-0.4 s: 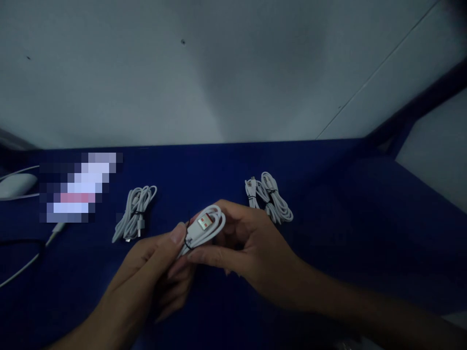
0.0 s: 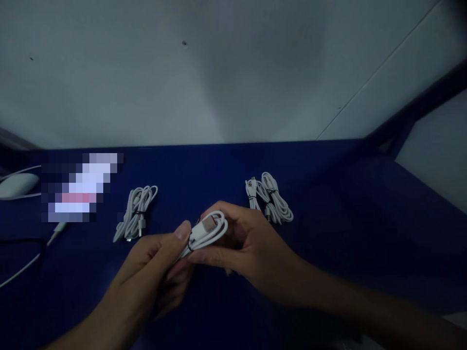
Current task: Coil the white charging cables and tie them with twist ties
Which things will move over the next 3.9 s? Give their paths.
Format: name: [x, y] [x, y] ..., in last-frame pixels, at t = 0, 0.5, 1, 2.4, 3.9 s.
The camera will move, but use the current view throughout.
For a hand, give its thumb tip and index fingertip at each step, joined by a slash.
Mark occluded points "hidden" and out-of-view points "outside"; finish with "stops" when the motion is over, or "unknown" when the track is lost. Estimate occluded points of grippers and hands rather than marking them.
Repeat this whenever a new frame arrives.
right hand: [188, 274]/[203, 244] [184, 280]/[201, 243] [180, 284]/[205, 253] [183, 264]/[214, 257] [193, 257]/[197, 265]

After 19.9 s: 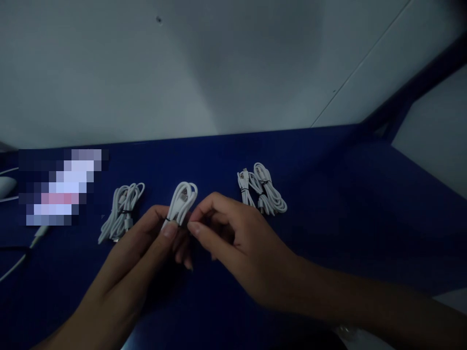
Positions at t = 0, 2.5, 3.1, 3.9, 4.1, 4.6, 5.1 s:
coiled white USB cable with black tie: [176, 215] [174, 246] [187, 240] [184, 241] [184, 236] [176, 264] [173, 251]
left hand: [181, 222]/[191, 240] [174, 237]/[179, 238] [182, 240]/[191, 216] [174, 241]/[192, 224] [180, 241]/[194, 218] [198, 226]/[200, 198] [197, 246]/[197, 227]
right hand: [185, 228]/[187, 234] [179, 252]/[212, 270] [189, 235]/[212, 253] [189, 237]/[215, 253] [191, 229]/[209, 250] [190, 261]/[215, 281] [193, 236]/[211, 254]

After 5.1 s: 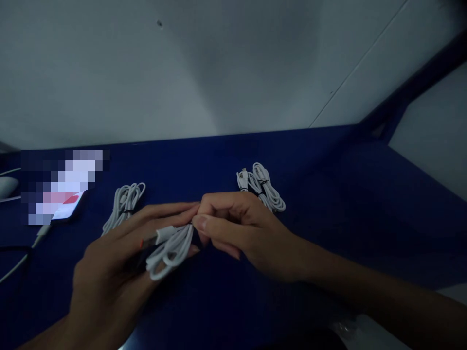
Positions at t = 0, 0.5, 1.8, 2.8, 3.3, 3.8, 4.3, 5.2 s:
coiled white USB cable with black tie: [175, 245] [182, 241] [179, 223] [169, 269] [163, 277] [167, 226] [252, 187] [247, 191]
left hand: [198, 241]/[199, 222] [200, 229]/[198, 255] [187, 220]/[193, 242] [184, 248]/[188, 273] [180, 241]/[191, 251] [169, 222]/[180, 290] [145, 250]/[165, 235] [68, 208]/[60, 207]
right hand: [194, 231]/[212, 248] [190, 245]/[205, 265] [182, 250]/[191, 237] [174, 280]/[183, 229] [167, 287]/[182, 239] [164, 250]/[174, 224] [244, 176]/[246, 171] [239, 183]/[242, 168]

